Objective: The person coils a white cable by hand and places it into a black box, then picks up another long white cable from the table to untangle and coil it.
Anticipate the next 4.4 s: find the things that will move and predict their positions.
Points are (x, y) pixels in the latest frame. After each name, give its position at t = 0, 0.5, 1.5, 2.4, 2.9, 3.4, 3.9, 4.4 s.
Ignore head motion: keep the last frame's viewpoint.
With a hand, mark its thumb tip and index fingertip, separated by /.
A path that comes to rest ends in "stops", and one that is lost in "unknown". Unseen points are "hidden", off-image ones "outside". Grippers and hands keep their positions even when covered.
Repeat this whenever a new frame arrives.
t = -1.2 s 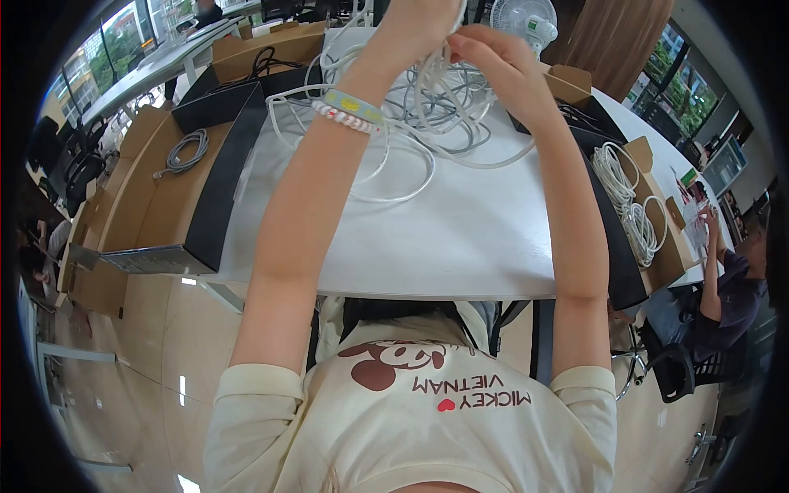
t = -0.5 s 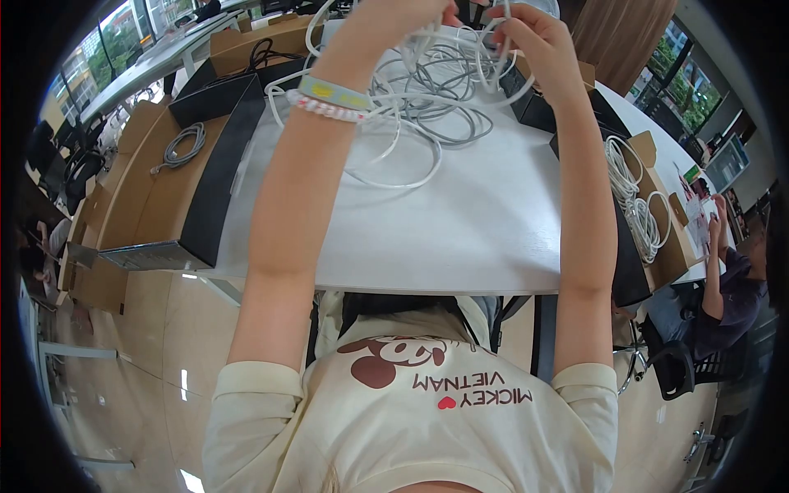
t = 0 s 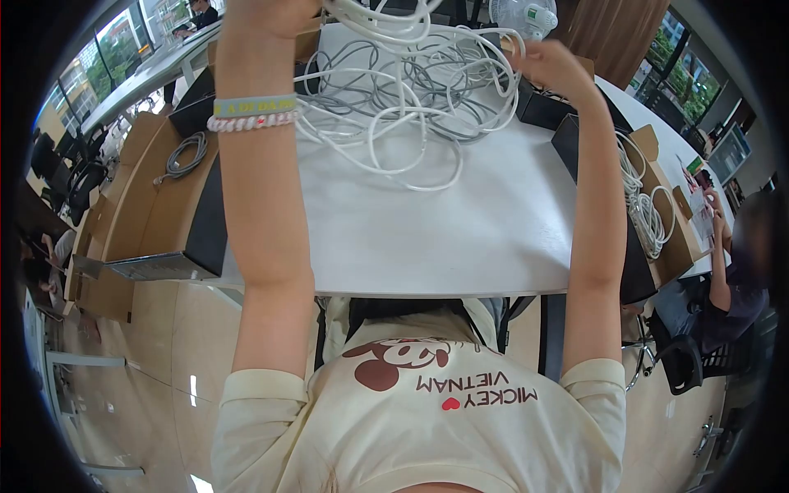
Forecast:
long white cable: (401, 68) (441, 111) (491, 85) (485, 67) (487, 66) (485, 89) (515, 66) (514, 74)
left hand: outside (552, 20)/(521, 23) outside outside outside outside outside outside
right hand: (506, 63)/(508, 60) outside (584, 5)/(562, 6) outside outside (555, 0)/(561, 8) (646, 2)/(644, 34) (650, 9)/(645, 37)

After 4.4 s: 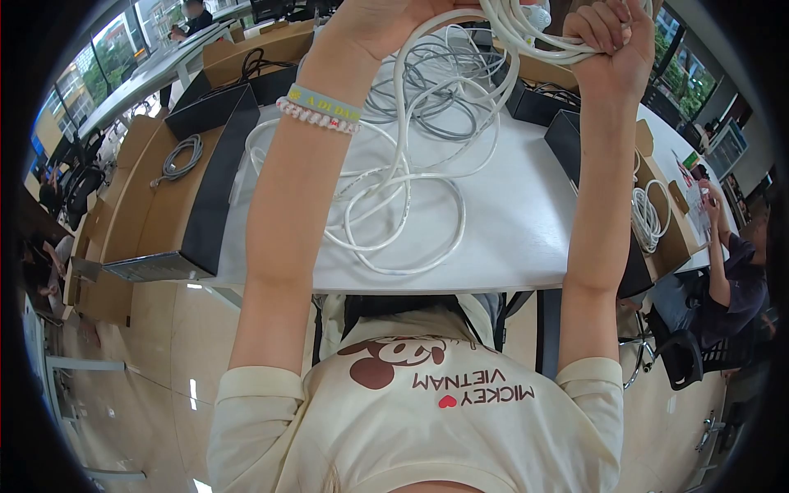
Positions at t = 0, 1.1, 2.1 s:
long white cable: (499, 68) (441, 107) (457, 77)
left hand: outside (492, 34)/(487, 18) (463, 21)/(421, 14)
right hand: outside/(631, 27) (477, 2)/outside (539, 13)/(540, 2)

